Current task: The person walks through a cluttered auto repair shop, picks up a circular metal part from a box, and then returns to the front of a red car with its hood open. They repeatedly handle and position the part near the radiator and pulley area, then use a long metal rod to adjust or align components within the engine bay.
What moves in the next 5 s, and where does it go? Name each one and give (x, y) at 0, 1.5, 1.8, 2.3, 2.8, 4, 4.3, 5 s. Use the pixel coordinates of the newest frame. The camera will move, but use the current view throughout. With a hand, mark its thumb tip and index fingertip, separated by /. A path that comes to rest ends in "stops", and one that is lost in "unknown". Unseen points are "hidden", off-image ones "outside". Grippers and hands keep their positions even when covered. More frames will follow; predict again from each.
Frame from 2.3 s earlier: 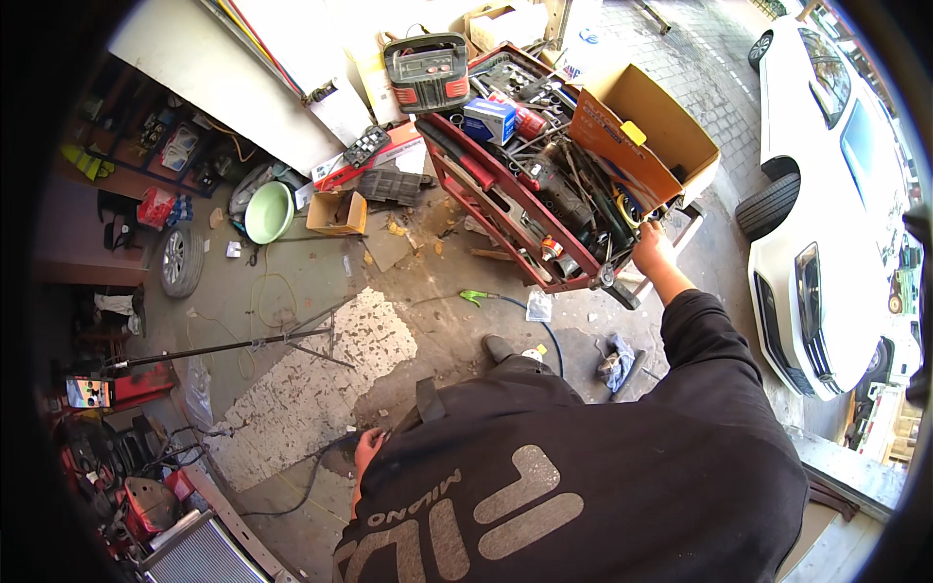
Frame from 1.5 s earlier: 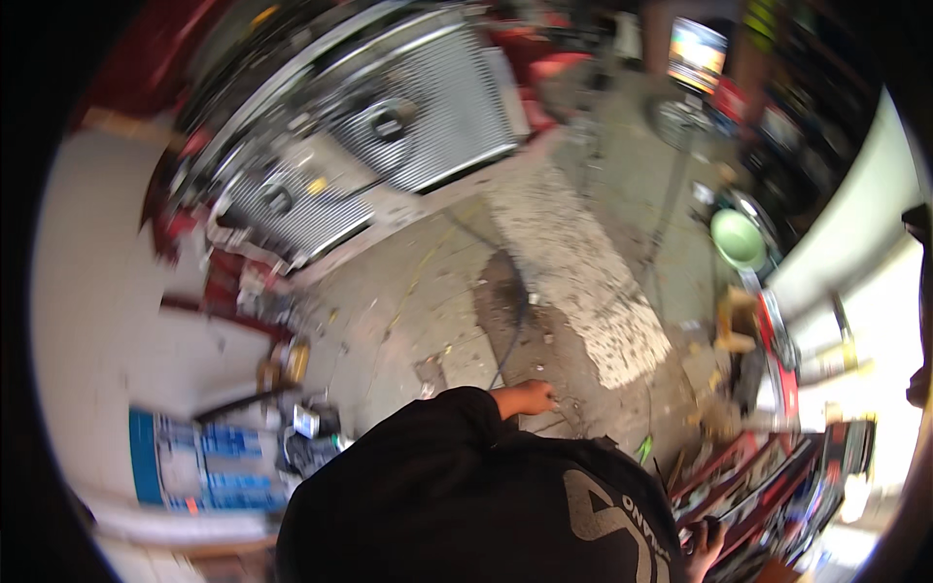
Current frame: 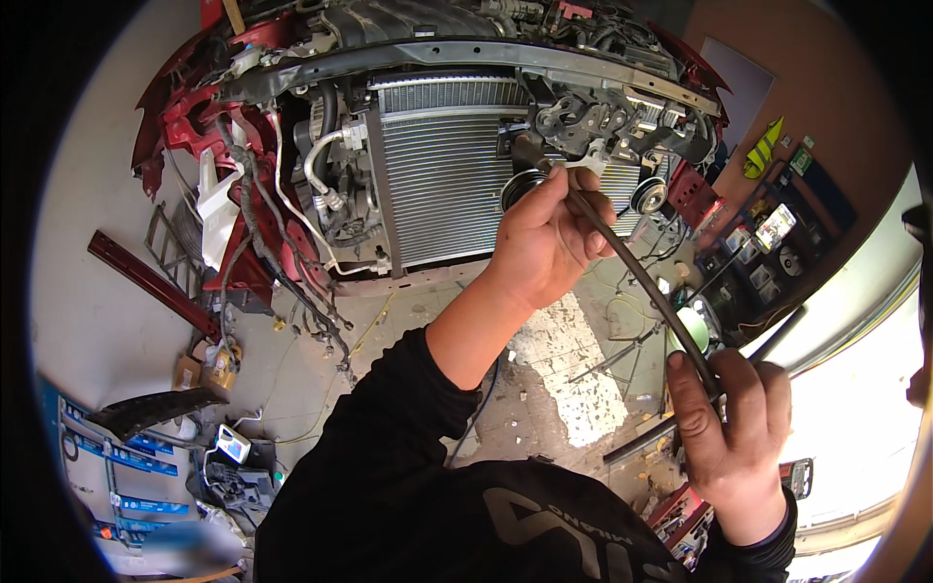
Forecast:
T-handle socket wrench: (644, 281) (615, 253) (607, 250) (605, 245) (546, 405) (595, 402) (585, 399) (556, 398)
wiring harness branch with green wires and connectors: (324, 299) (324, 299) (324, 299) (324, 299) (328, 324) (374, 338) (414, 330) (422, 289)
left hand: (552, 167)/(591, 181) (555, 204)/(539, 182) (556, 205)/(540, 183) (520, 238)/(492, 204) (331, 343)/(327, 334) (383, 331)/(377, 313) (426, 363)/(412, 309) (423, 318)/(421, 264)
right hand: (695, 398)/(683, 352) (688, 403)/(661, 395) (732, 383)/(685, 404) (734, 401)/(703, 409) (591, 453)/(598, 466) (600, 405)/(604, 416) (589, 400)/(593, 414) (559, 397)/(563, 413)

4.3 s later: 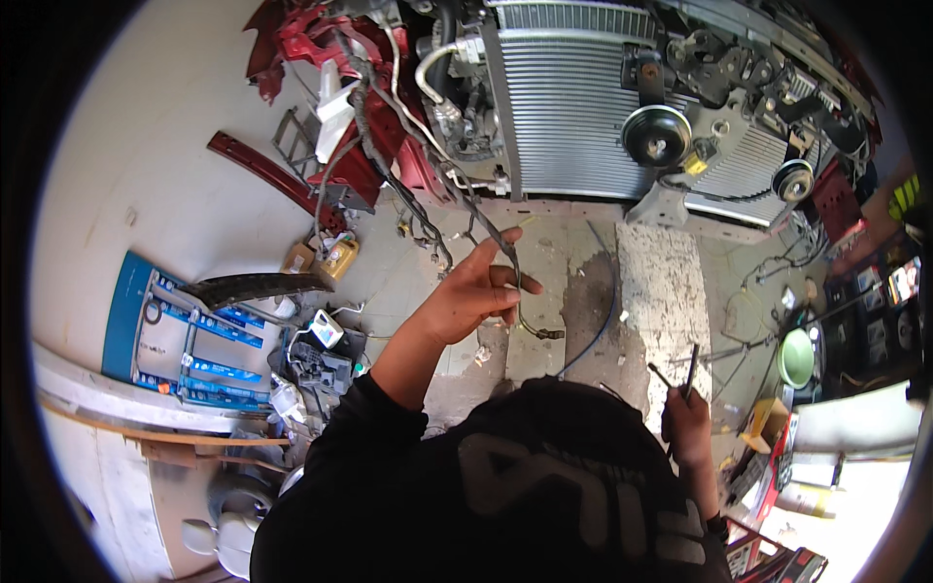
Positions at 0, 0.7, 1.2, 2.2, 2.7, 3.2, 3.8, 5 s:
T-handle socket wrench: (669, 386) (641, 374) (650, 385) (648, 391) (687, 305) (581, 160) (655, 413) (650, 431)
wiring harness branch with green wires and connectors: (509, 255) (507, 198) (533, 223) (476, 127) (507, 130) (513, 133) (501, 114) (480, 101)
left hand: (513, 292)/(517, 235) (519, 244)/(532, 189) (593, 296)/(607, 257) (580, 158)/(596, 156) (563, 154)/(566, 153) (562, 155)/(564, 149) (611, 169)/(621, 133) (592, 149)/(610, 132)
right hand: (672, 389)/(670, 406) (644, 375)/(641, 392) (652, 385)/(649, 400) (648, 391)/(645, 406) (644, 404)/(667, 390) (587, 382)/(607, 341) (640, 432)/(645, 431) (627, 448)/(636, 450)

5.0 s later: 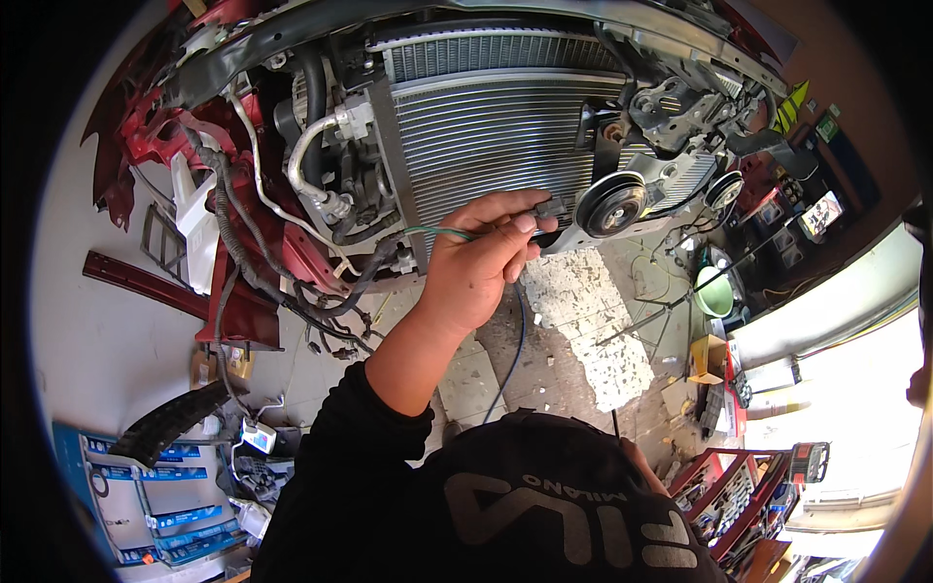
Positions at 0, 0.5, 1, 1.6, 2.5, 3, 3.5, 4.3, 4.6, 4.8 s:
wiring harness branch with green wires and connectors: (415, 230) (427, 216) (411, 230) (411, 223) (428, 221) (424, 262) (418, 255) (416, 258) (418, 256) (425, 265)
left hand: (526, 221)/(540, 193) (530, 208)/(550, 188) (520, 216)/(537, 193) (533, 219)/(539, 197) (548, 216)/(551, 195) (533, 245)/(534, 248) (518, 241)/(524, 224) (530, 226)/(540, 216) (535, 226)/(542, 220) (538, 227)/(545, 221)

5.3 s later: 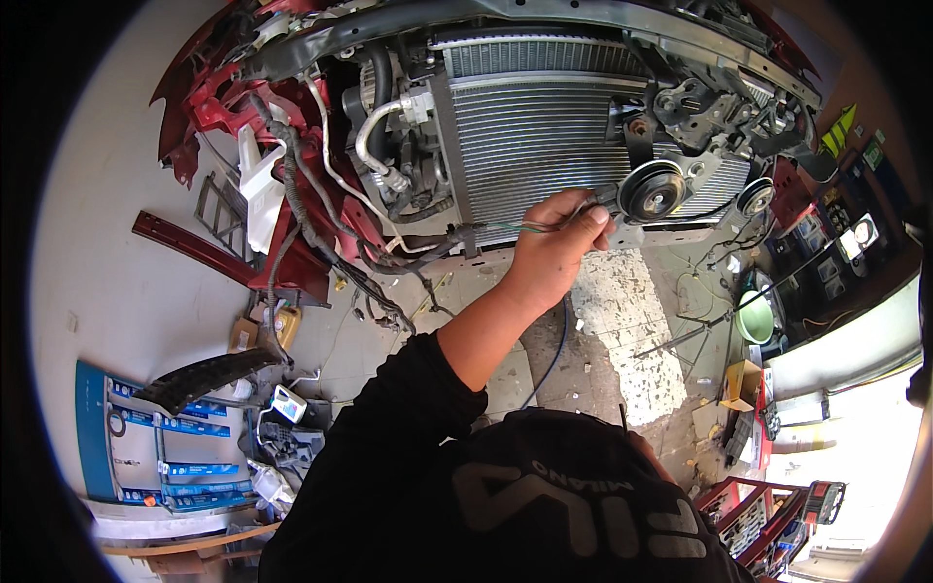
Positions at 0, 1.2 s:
T-handle socket wrench: (624, 418) (638, 432)
left hand: (599, 211)/(606, 217) (638, 223)/(634, 221)

